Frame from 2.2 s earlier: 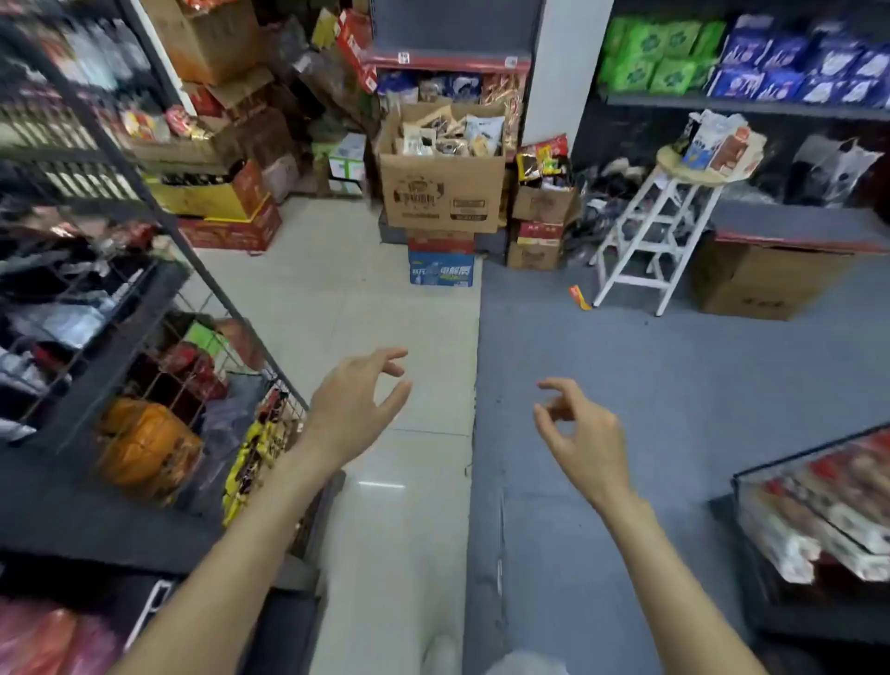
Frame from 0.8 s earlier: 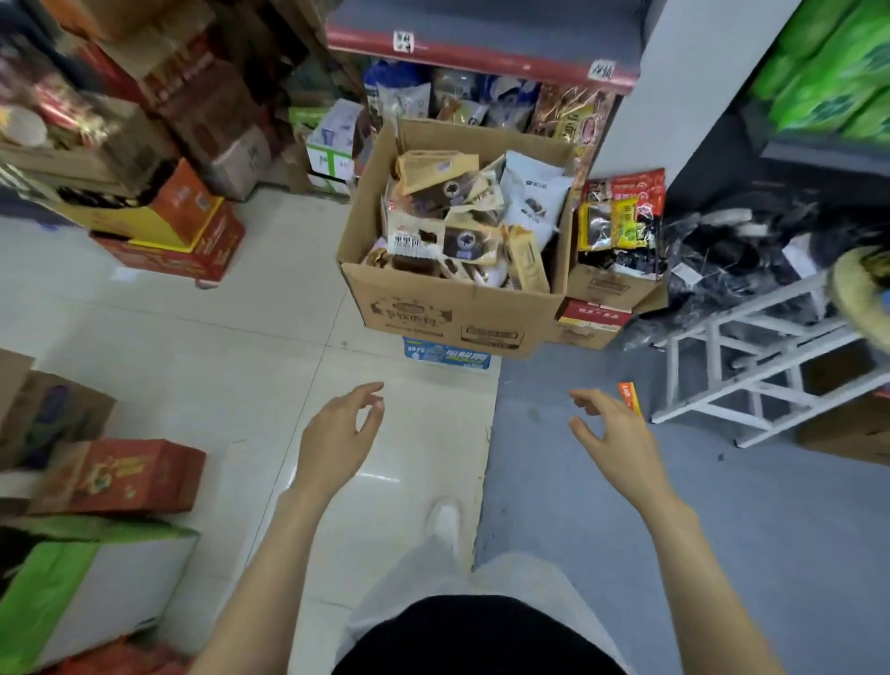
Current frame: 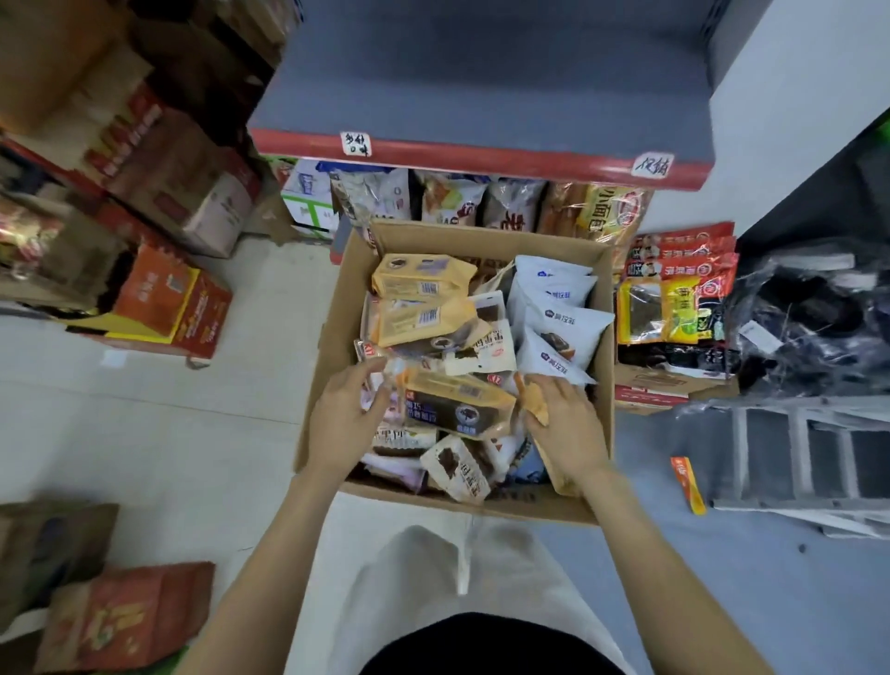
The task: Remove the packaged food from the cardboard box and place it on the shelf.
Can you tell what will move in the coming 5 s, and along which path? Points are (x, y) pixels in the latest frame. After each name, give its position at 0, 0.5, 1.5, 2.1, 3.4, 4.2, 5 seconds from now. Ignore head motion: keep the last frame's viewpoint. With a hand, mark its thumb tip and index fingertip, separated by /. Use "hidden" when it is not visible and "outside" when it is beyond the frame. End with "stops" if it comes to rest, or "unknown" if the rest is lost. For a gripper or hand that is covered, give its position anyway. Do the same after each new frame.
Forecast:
yellow chocolate bread pack: (421, 320) (440, 325) (416, 266) (454, 54) outside outside outside
yellow chocolate bread pack: (548, 429) (538, 414) (466, 243) (662, 34) outside outside outside
left hand: (385, 384)/(386, 358) (422, 349)/(427, 292) (407, 251)/(408, 243) (448, 29)/(431, 20) outside outside outside
right hand: (525, 409)/(531, 374) (524, 436)/(569, 395) (469, 286)/(455, 254) (637, 99)/outside outside outside unknown

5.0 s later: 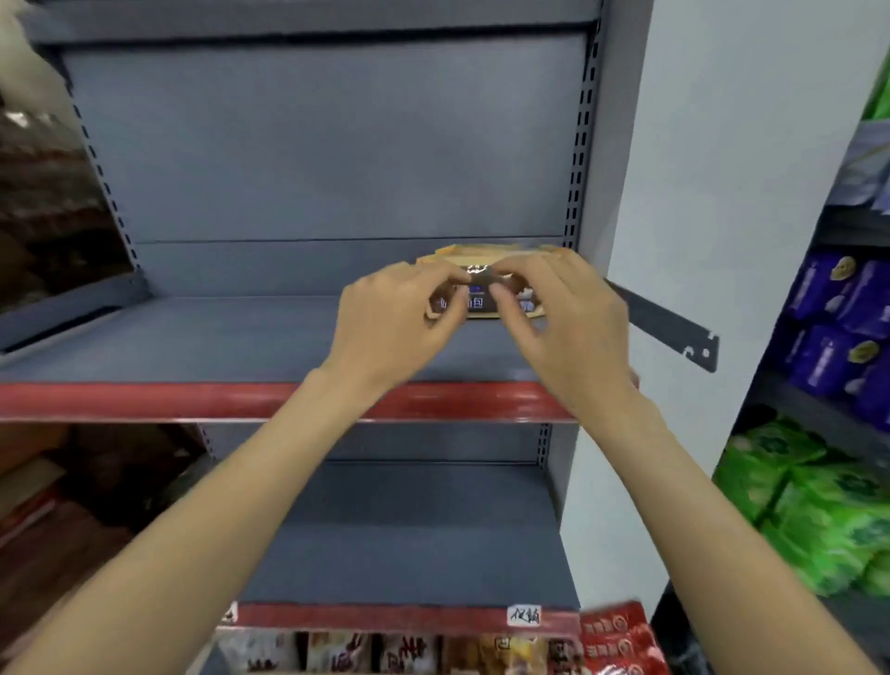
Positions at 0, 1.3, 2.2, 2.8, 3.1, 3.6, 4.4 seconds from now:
yellow chocolate bread pack: hidden outside outside outside outside (225, 563) (334, 302)
yellow chocolate bread pack: outside outside outside outside outside (452, 572) (501, 296)
left hand: (462, 281)/(466, 276) outside outside outside outside (152, 587)/(150, 541) (280, 284)/(281, 257)
right hand: (503, 271)/(500, 265) outside outside outside outside (463, 553)/(459, 481) (510, 290)/(493, 266)

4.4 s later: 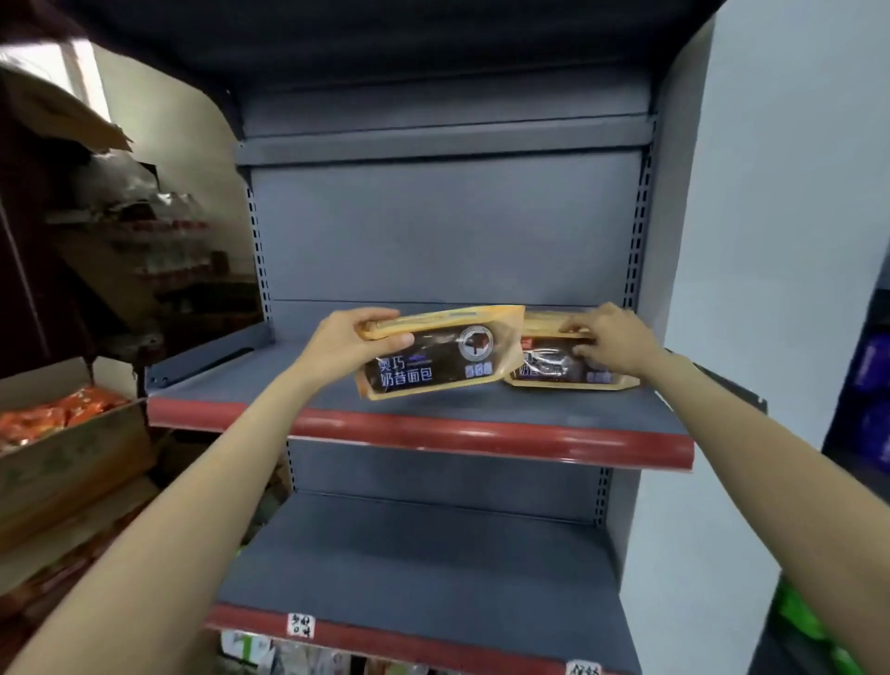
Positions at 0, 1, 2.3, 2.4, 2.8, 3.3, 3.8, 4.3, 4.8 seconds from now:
yellow chocolate bread pack: (438, 352) (558, 375) stops
yellow chocolate bread pack: (567, 355) (547, 338) stops
white and blue milk bread pouch: hidden hidden outside outside outside outside outside (231, 464) (298, 317)
white and blue milk bread pouch: outside outside outside outside outside outside outside (405, 435) (423, 293)
left hand: (414, 336)/(405, 317) (479, 379)/(478, 374) outside outside outside outside (237, 657)/outside (209, 388)/(190, 429) (275, 255)/(256, 293)
right hand: (576, 350)/(562, 329) (526, 395)/(524, 377) outside outside outside outside (386, 654)/(391, 641) (420, 357)/(425, 350) (440, 238)/(439, 238)

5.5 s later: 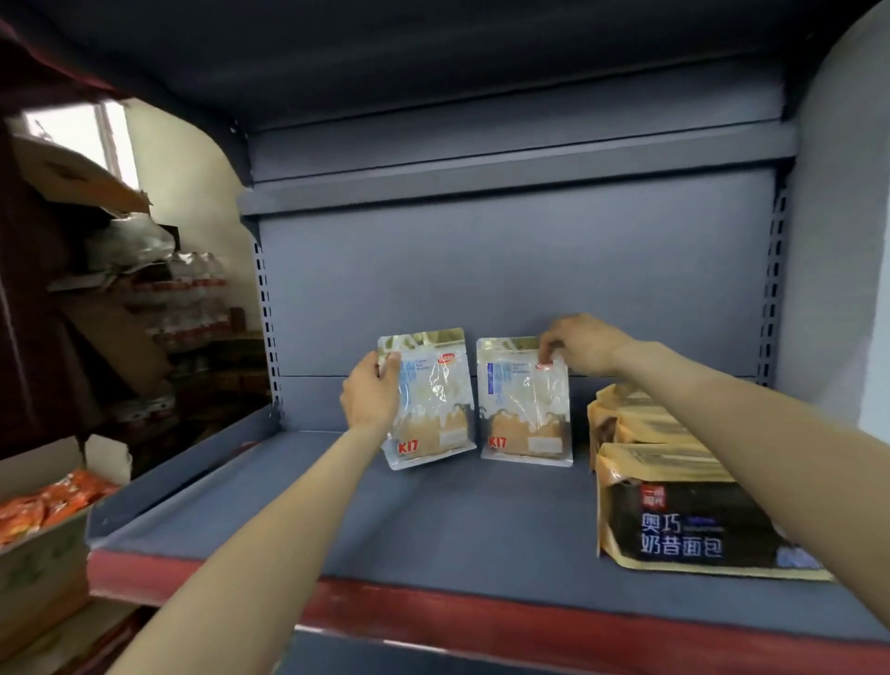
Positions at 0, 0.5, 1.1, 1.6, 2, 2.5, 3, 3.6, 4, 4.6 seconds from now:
white and blue milk bread pouch: (428, 398) (451, 399) (459, 410) stops
white and blue milk bread pouch: (524, 401) (543, 397) (553, 401) stops
left hand: (387, 352)/(391, 370) (439, 412)/(411, 338) (411, 441)/(421, 451) outside outside outside outside outside outside outside
right hand: (552, 352)/(542, 364) (563, 359)/(551, 348) (510, 420)/(508, 421) outside outside outside outside outside outside (422, 663)/(425, 627)

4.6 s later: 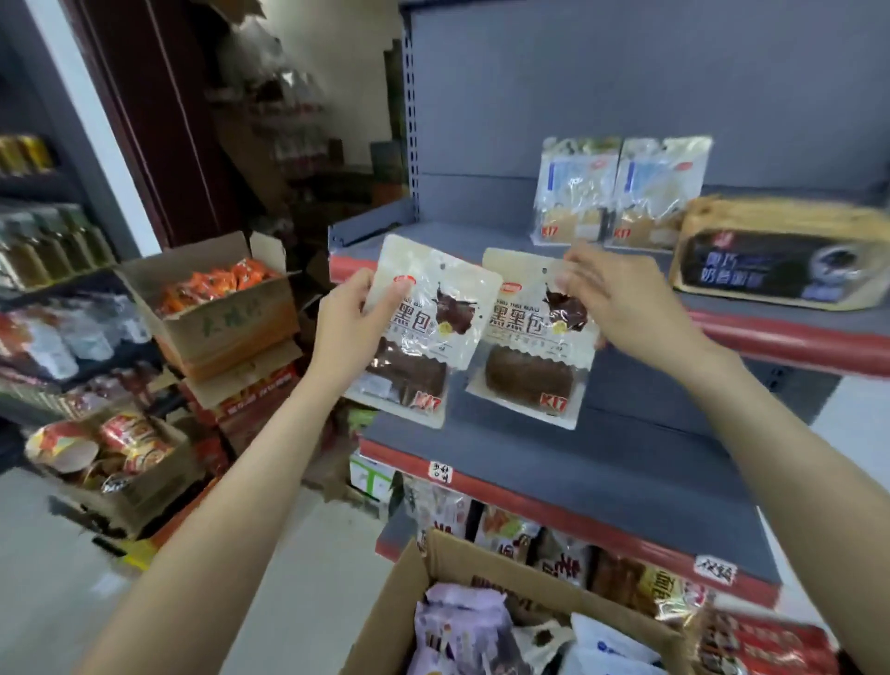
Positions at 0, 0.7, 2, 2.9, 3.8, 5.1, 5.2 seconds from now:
cream chocolate bun pouch: (420, 331) (540, 169) (563, 201) stops
cream chocolate bun pouch: (535, 338) (642, 171) (651, 205) stops
cream chocolate bun pouch: hidden hidden hidden outside outside (439, 396) (449, 330)
cream chocolate bun pouch: hidden hidden hidden outside outside (576, 439) (607, 362)
left hand: (405, 274)/(395, 297) (527, 126)/(528, 139) (499, 324)/(509, 331) outside outside (428, 329)/(432, 336) (435, 258)/(439, 269)
right hand: (560, 270)/(559, 266) (687, 104)/(673, 119) (574, 359)/(571, 352) outside outside (612, 374)/(618, 375) (642, 284)/(653, 278)

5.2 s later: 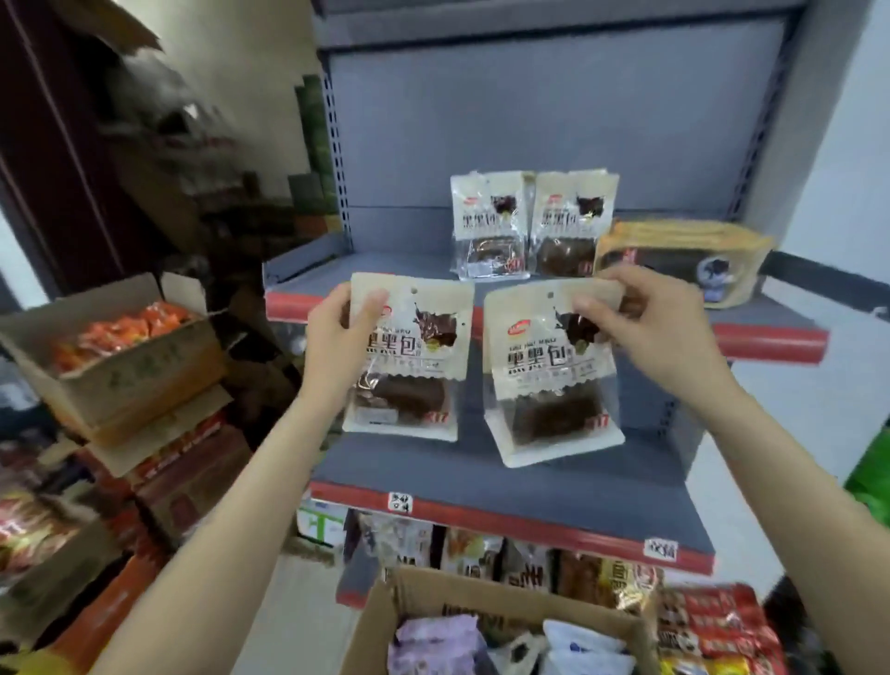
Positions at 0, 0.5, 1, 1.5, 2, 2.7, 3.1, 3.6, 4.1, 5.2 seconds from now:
cream chocolate bun pouch: (405, 358) (468, 219) (474, 239) (506, 237) stops
cream chocolate bun pouch: (552, 372) (570, 173) (570, 180) (576, 226) (588, 238) stops
cream chocolate bun pouch: outside outside outside outside outside outside outside (418, 659) (439, 482) (491, 235)
cream chocolate bun pouch: (517, 655) (517, 655) (517, 655) (517, 655) (517, 655) (517, 655) (500, 663) (523, 634) (599, 475) (582, 235)
left hand: (383, 289)/(387, 299) (434, 165)/(439, 182) (443, 183)/(451, 201) (477, 196)/(446, 167) (485, 392)/(487, 397) outside outside (410, 651)/(408, 651) (421, 432)/(420, 427) (463, 181)/(447, 186)
right hand: (573, 300)/(581, 294) (609, 131)/(611, 129) (603, 142)/(604, 139) (602, 190)/(593, 172) (552, 411)/(541, 397) (533, 671)/(540, 664) (507, 636)/(515, 630) (548, 627)/(558, 599) (630, 422)/(635, 399) (571, 274)/(587, 228)

